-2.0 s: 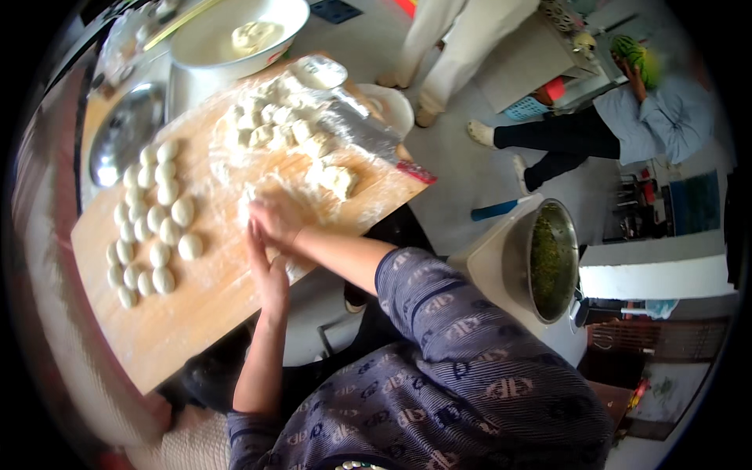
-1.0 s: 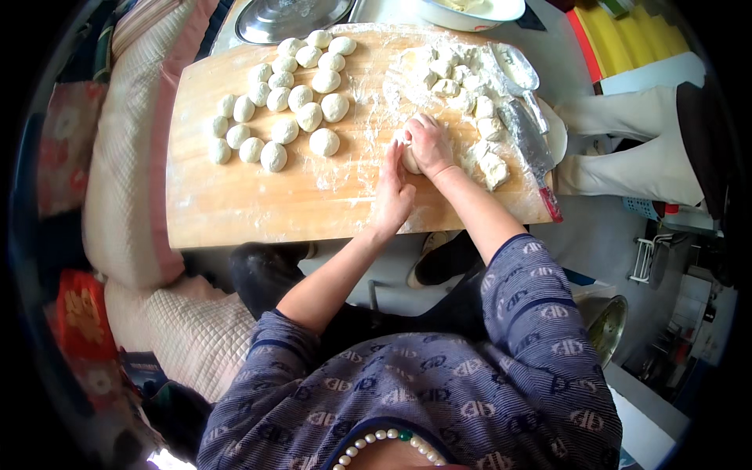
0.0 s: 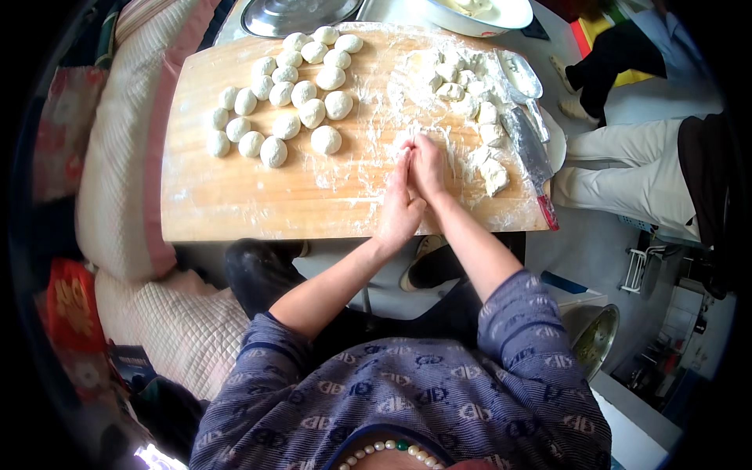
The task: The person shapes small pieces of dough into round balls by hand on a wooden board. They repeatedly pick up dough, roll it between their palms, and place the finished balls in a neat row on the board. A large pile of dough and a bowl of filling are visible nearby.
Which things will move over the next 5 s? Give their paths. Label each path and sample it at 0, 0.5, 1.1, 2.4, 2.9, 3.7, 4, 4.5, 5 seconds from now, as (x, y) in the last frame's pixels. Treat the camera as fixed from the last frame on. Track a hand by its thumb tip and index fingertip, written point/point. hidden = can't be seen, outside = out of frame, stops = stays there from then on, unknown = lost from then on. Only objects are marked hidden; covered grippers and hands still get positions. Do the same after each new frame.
small dough ball: (410, 159) (409, 171) (410, 158) (368, 153) (298, 139) stops
larger dough ball: hidden hidden hidden (442, 81) (401, 164) (408, 168) (410, 171) (412, 169) (411, 165)
left hand: (411, 201)/(406, 147) (406, 204)/(402, 150) (404, 192)/(398, 142) (373, 163)/(380, 153) (344, 156)/(348, 149) (395, 181)/(395, 147) (391, 182)/(393, 150) (400, 188)/(399, 151) (401, 189)/(400, 152)
right hand: (413, 147)/(409, 150) (412, 145)/(412, 149) (417, 130)/(414, 132) (434, 96)/(432, 75) (414, 168)/(402, 171) (408, 129)/(402, 118) (413, 136)/(406, 126) (414, 137)/(408, 124) (413, 134)/(411, 121)

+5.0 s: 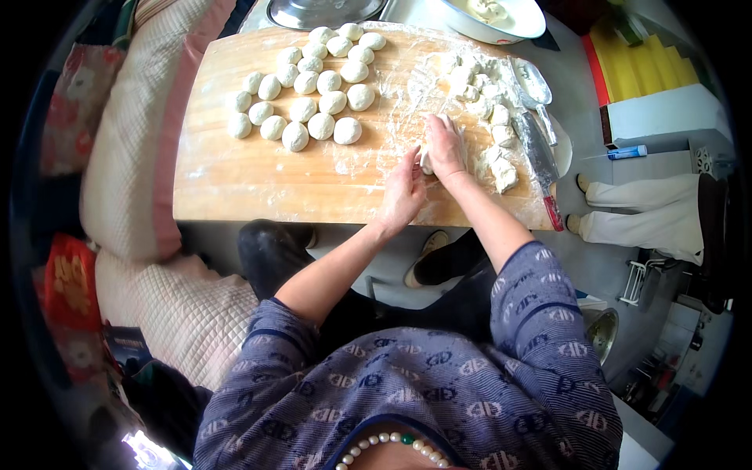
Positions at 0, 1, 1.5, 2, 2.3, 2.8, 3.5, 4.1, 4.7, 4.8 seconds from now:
left hand: (416, 180)/(417, 146) (414, 185)/(422, 150) (412, 183)/(414, 146) (409, 174)/(408, 139) (408, 180)/(410, 142) (405, 178)/(405, 141) (410, 185)/(412, 145) (412, 183)/(410, 148) (412, 181)/(414, 162) (410, 180)/(411, 161)
right hand: (430, 130)/(428, 118) (429, 147)/(425, 138) (430, 140)/(428, 131) (426, 132)/(425, 128) (426, 140)/(426, 140) (427, 137)/(428, 136) (427, 141)/(426, 144) (456, 94)/(458, 71) (476, 51)/(485, 30) (482, 44)/(490, 24)

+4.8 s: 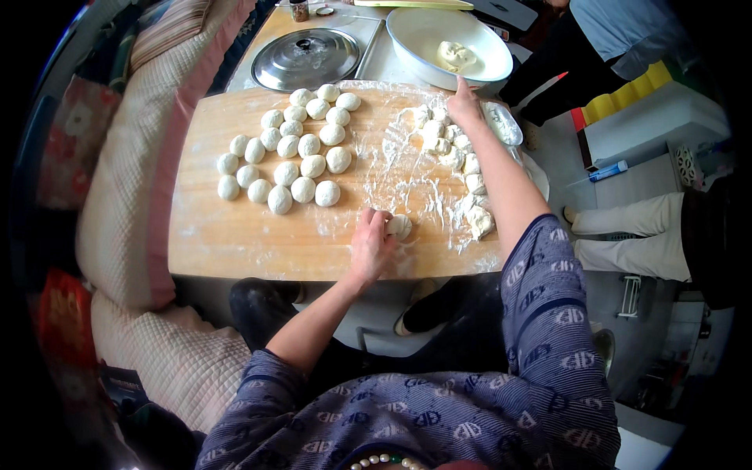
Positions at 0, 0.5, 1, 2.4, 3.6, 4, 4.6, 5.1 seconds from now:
larger dough ball: (399, 227) (392, 226) (397, 216) (394, 220) (398, 217) (396, 219) (381, 223) (401, 227)
left hand: (390, 236)/(390, 218) (389, 231)/(385, 218) (387, 230)/(384, 206) (389, 242)/(383, 198) (388, 238)/(383, 199) (384, 236)/(385, 200) (377, 231)/(375, 205) (404, 234)/(392, 207)
right hand: (451, 95)/(459, 73) (419, 142)/(413, 134) (399, 188)/(392, 178) (389, 198)/(389, 198) (385, 170)/(364, 152) (461, 203)/(454, 192) (385, 196)/(383, 197) (399, 202)/(397, 195)

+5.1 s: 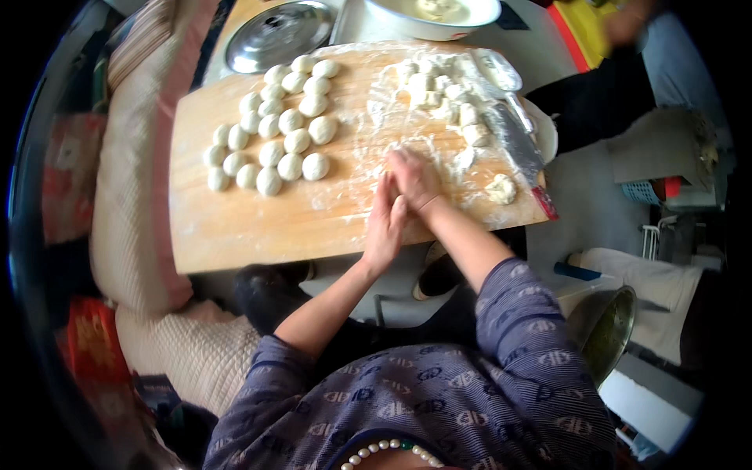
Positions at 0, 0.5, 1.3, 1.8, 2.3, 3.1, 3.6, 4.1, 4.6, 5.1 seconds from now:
larger dough ball: (399, 190) (396, 177) (398, 175) (394, 171) (392, 181) hidden hidden (389, 190) hidden hidden
left hand: (402, 197)/(386, 171) (389, 182)/(378, 160) (382, 176)/(372, 158) (384, 174)/(377, 158) (387, 174)/(384, 160) (377, 177)/(375, 163) (366, 179)/(369, 166) (386, 191)/(378, 170) (366, 183)/(366, 164) (381, 183)/(377, 164)
right hand: (394, 164)/(392, 157) (389, 158)/(389, 152) (392, 152)/(393, 152) (389, 150)/(388, 151) (385, 162)/(385, 160) (362, 163)/(364, 163) (364, 177)/(364, 176) (385, 175)/(380, 168) (364, 162)/(364, 155) (366, 162)/(365, 157)

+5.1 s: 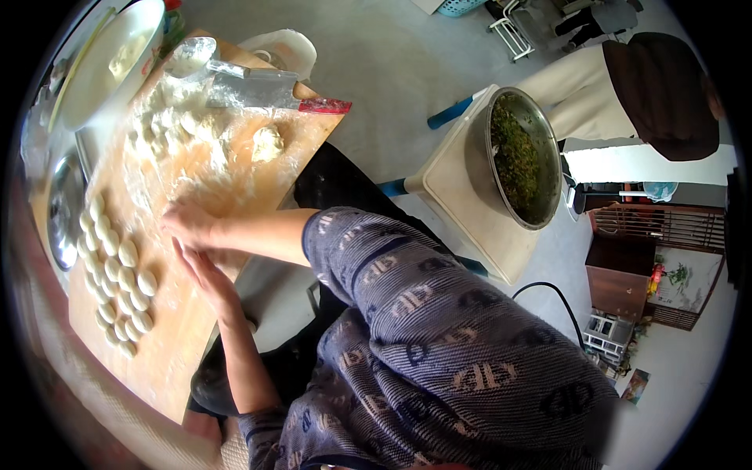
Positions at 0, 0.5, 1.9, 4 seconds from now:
larger dough ball: hidden hidden (181, 254) (144, 261)
left hand: (180, 255)/(173, 237) (175, 249)/(175, 236) (170, 276)/(161, 265) (219, 247)/(193, 232)
right hand: (173, 239)/(170, 235) (176, 252)/(176, 247) (182, 255)/(174, 238) (188, 224)/(187, 220)

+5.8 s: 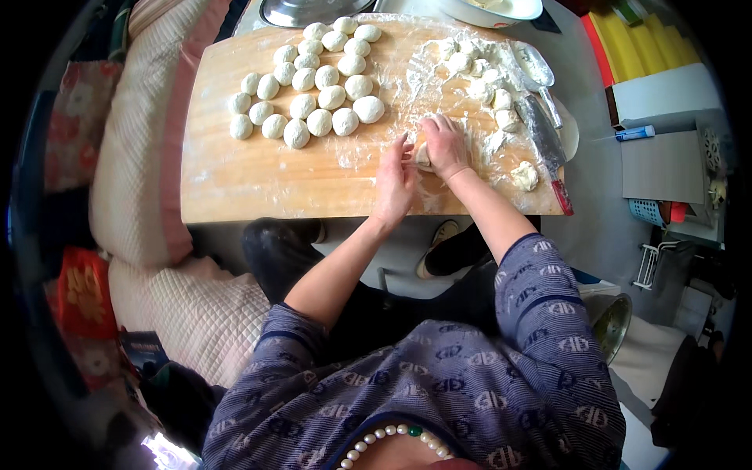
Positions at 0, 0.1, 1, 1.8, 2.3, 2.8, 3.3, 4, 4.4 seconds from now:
left hand: (412, 166)/(407, 137) (410, 166)/(406, 139) (409, 165)/(406, 135) (404, 165)/(402, 133) (406, 171)/(404, 134) (407, 172)/(408, 134) (406, 177)/(408, 134) (411, 185)/(409, 138) (413, 183)/(409, 136)
right hand: (429, 138)/(422, 128) (426, 133)/(420, 123) (420, 119)/(415, 114) (419, 121)/(419, 118) (416, 124)/(416, 123) (416, 130)/(415, 131) (418, 133)/(419, 133) (418, 125)/(417, 131) (418, 126)/(417, 130)

